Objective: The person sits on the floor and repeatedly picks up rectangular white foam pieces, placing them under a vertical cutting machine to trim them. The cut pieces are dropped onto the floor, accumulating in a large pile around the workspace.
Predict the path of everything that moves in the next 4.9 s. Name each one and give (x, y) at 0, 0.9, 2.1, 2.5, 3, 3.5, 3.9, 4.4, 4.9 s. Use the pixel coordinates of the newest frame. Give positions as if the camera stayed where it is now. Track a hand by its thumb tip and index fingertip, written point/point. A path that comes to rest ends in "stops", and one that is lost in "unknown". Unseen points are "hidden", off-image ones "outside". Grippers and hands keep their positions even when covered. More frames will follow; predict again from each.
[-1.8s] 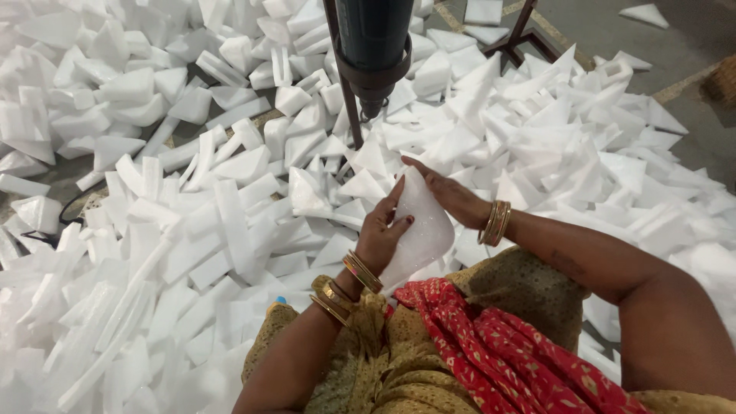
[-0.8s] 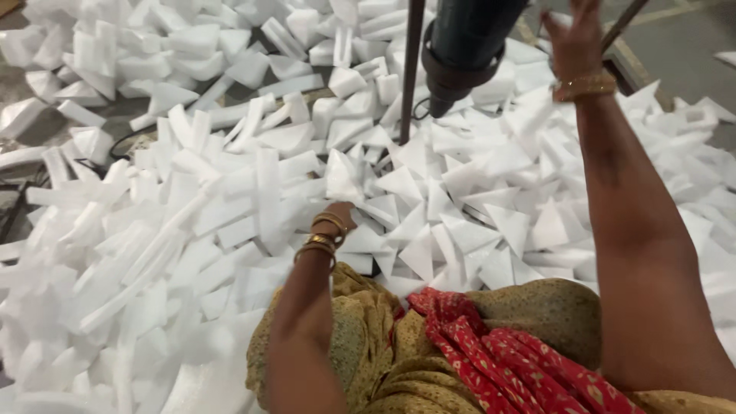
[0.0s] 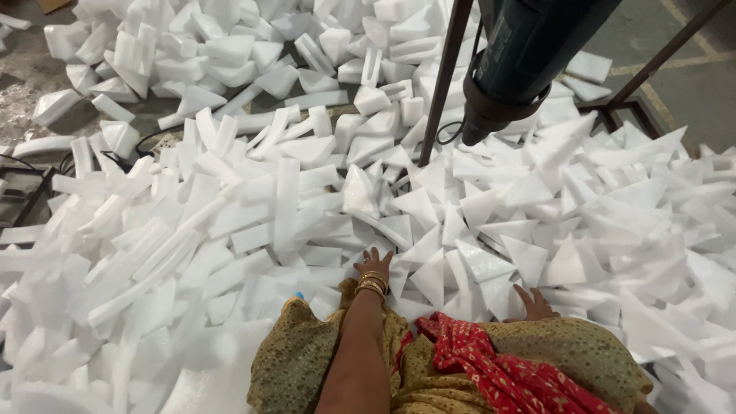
short white foam strip: (377, 228) (409, 212) (436, 250) (377, 226) (373, 212) hidden hidden hidden hidden
white foam triangle: hidden (505, 245) (467, 237) (459, 254) (462, 275) (461, 275) (482, 219) (486, 227) (484, 233)
long white foam strip: hidden hidden hidden hidden (309, 232) (289, 231) (418, 227) (462, 229) (453, 261)
left hand: (384, 271)/(391, 249) (418, 213)/(407, 202) (414, 205)/(436, 198) (391, 231)/(379, 227) (314, 218)/(268, 197) (328, 239)/(314, 221) (428, 254)/(409, 216) (462, 258)/(451, 218) (451, 233)/(440, 203)
right hand: (497, 319)/(510, 280) (513, 259)/(510, 240) (479, 238)/(470, 205) (474, 256)/(462, 228) (471, 274)/(454, 254) (470, 271)/(453, 250) (489, 220)/(487, 190) (496, 229)/(491, 196) (492, 234)/(484, 199)

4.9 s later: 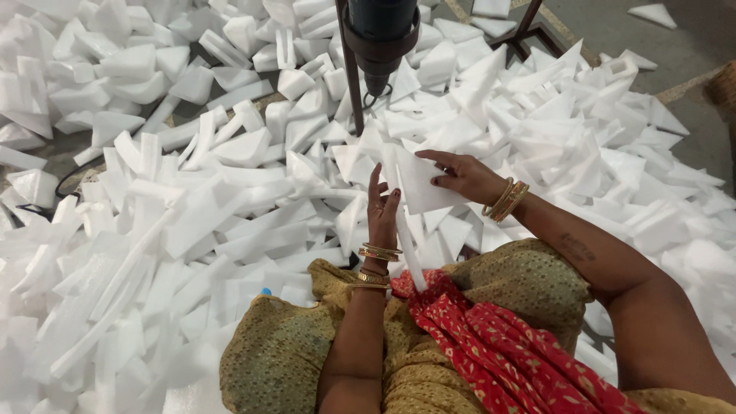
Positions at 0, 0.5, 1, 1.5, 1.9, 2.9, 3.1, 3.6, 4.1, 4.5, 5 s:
white foam triangle: (425, 185) (430, 188) (438, 191) (415, 165) (405, 112) (445, 185) (447, 188) (432, 235) (422, 246) (427, 246) (429, 249)
long white foam strip: (404, 219) (415, 221) (421, 221) (403, 192) (389, 140) (428, 221) (429, 221) (411, 218) (398, 223) (402, 225) (401, 228)
left hand: (397, 194)/(379, 168) (406, 192)/(391, 164) (410, 194)/(397, 165) (374, 165)/(375, 142) (352, 102)/(368, 94) (405, 182)/(405, 157) (407, 183)/(406, 158) (392, 178)/(387, 167) (392, 182)/(381, 169) (398, 183)/(394, 171) (395, 184)/(395, 171)
right hand: (433, 183)/(418, 153) (438, 185)/(423, 153) (442, 187)/(428, 156) (417, 158)/(403, 132) (401, 95)/(387, 82) (447, 180)/(432, 146) (447, 182)/(433, 148) (448, 208)/(445, 207) (502, 204)/(510, 181) (510, 244)/(506, 225) (531, 222)/(534, 212)

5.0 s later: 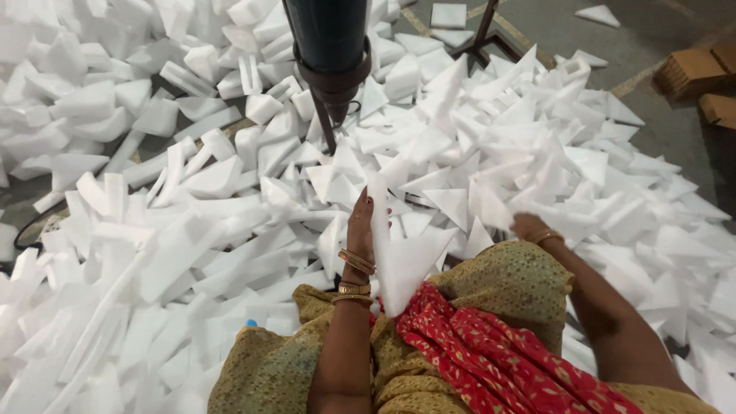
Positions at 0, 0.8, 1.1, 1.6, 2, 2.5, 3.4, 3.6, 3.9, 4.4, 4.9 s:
white foam triangle: (412, 262) (420, 261) (418, 257) (414, 248) (396, 180) (408, 233) (418, 283) (403, 296) (386, 270) (372, 219) (400, 227)
long white foam strip: (382, 245) (390, 245) (389, 243) (385, 236) (367, 175) (376, 224) (379, 256) (405, 255) (411, 245) (401, 211) (416, 229)
white foam triangle: (493, 207) (403, 206) (401, 206) (398, 198) (374, 137) (391, 184) (397, 222) (386, 219) (372, 213) (388, 178) (407, 198)
left hand: (371, 201)/(369, 187) (369, 201)/(363, 178) (362, 201)/(359, 179) (355, 192)/(353, 171) (329, 126)/(339, 116) (343, 179)/(340, 153) (361, 205)/(375, 187) (374, 212)/(404, 198) (369, 211)/(387, 201) (367, 209)/(341, 181) (386, 209)/(372, 179)
right hand: (509, 221)/(510, 210) (420, 209)/(401, 179) (415, 208)/(394, 176) (403, 200)/(381, 167) (376, 135)/(356, 111) (394, 182)/(369, 148) (418, 179)/(401, 151) (421, 181)/(413, 175) (418, 178)/(397, 158) (409, 150)/(403, 131) (390, 170)/(376, 164)

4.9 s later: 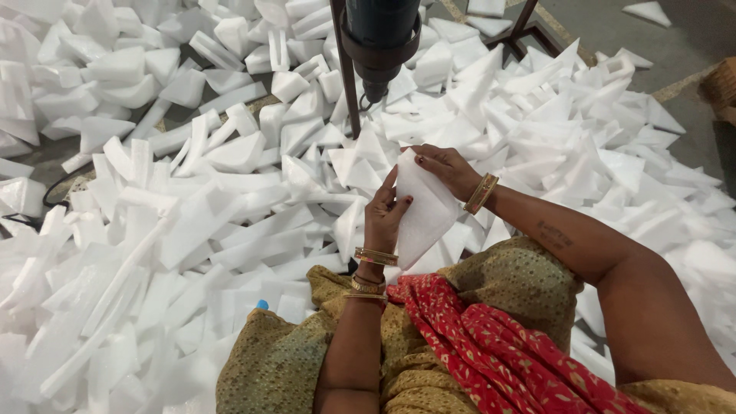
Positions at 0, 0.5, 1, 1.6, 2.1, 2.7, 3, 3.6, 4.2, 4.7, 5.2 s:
white foam triangle: (421, 219) (396, 194) (364, 149) (409, 222) (399, 229) (376, 233) (409, 211) (414, 196) (370, 133) (410, 203) (408, 216)
long white foam strip: (437, 222) (417, 191) (381, 154) (425, 230) (415, 238) (381, 244) (415, 229) (418, 213) (375, 143) (417, 218) (417, 233)
white foam triangle: (431, 190) (410, 161) (414, 178) (420, 201) (410, 208) (370, 209) (393, 230) (395, 212) (354, 139) (396, 213) (394, 225)
left hand: (409, 199)/(398, 167) (383, 166)/(373, 138) (354, 118)/(345, 90) (398, 203)/(387, 166) (386, 207)/(383, 171) (356, 202)/(334, 175) (384, 210)/(368, 184) (390, 208)/(378, 167) (350, 117)/(345, 84) (389, 203)/(375, 166) (391, 215)/(386, 176)
right hand: (418, 159)/(403, 152) (394, 126)/(381, 128) (375, 81)/(359, 78) (405, 165)/(385, 147) (403, 181)/(389, 152) (396, 262)/(379, 236) (402, 179)/(391, 162) (400, 158)/(381, 154) (374, 73)/(359, 69) (392, 159)/(371, 148) (405, 174)/(388, 161)

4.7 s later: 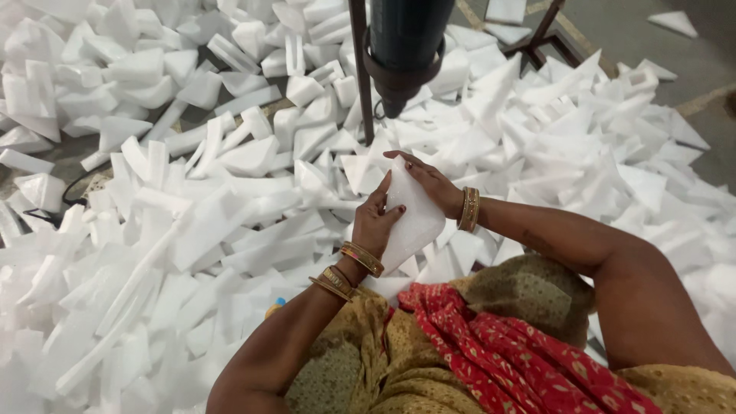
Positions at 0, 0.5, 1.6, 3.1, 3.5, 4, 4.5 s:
long white foam strip: (430, 225) (429, 241) hidden hidden hidden hidden hidden
long white foam strip: hidden hidden (269, 206) (418, 228) (415, 236) (422, 248) (424, 245)
white foam triangle: hidden hidden hidden (435, 204) (456, 223) (448, 210) (446, 211)
left hand: (402, 210)/(390, 172) (404, 222)/(400, 182) (298, 241)/(295, 223) (405, 204)/(399, 180) (397, 203)/(395, 179) (413, 207)/(400, 175) (409, 204)/(400, 175)
right hand: (407, 166)/(387, 154) (420, 182)/(403, 168) (471, 140)/(475, 110) (457, 209)/(454, 186) (466, 210)/(455, 200) (454, 203)/(445, 183) (451, 202)/(435, 177)

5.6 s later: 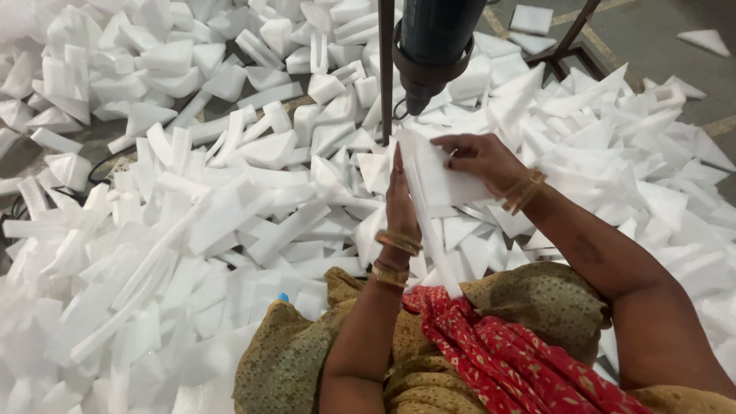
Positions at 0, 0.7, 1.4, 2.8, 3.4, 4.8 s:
long white foam strip: (428, 216) (431, 239) (383, 223) (439, 240) (439, 247) (430, 248)
white foam triangle: (450, 179) (456, 210) (416, 226) (464, 257) (465, 268) (460, 267)
white foam triangle: hidden hidden (457, 172) (473, 204) (468, 212) (458, 212)
left hand: (400, 168)/(400, 142) (412, 195)/(409, 169) (366, 196)/(360, 187) (433, 202)/(424, 177) (431, 206)/(422, 179) (420, 204)/(417, 178)
right hand: (448, 165)/(434, 143) (452, 195)/(440, 168) (453, 197)/(447, 191) (481, 200)/(470, 172) (472, 207)/(464, 184) (472, 217)/(458, 185)

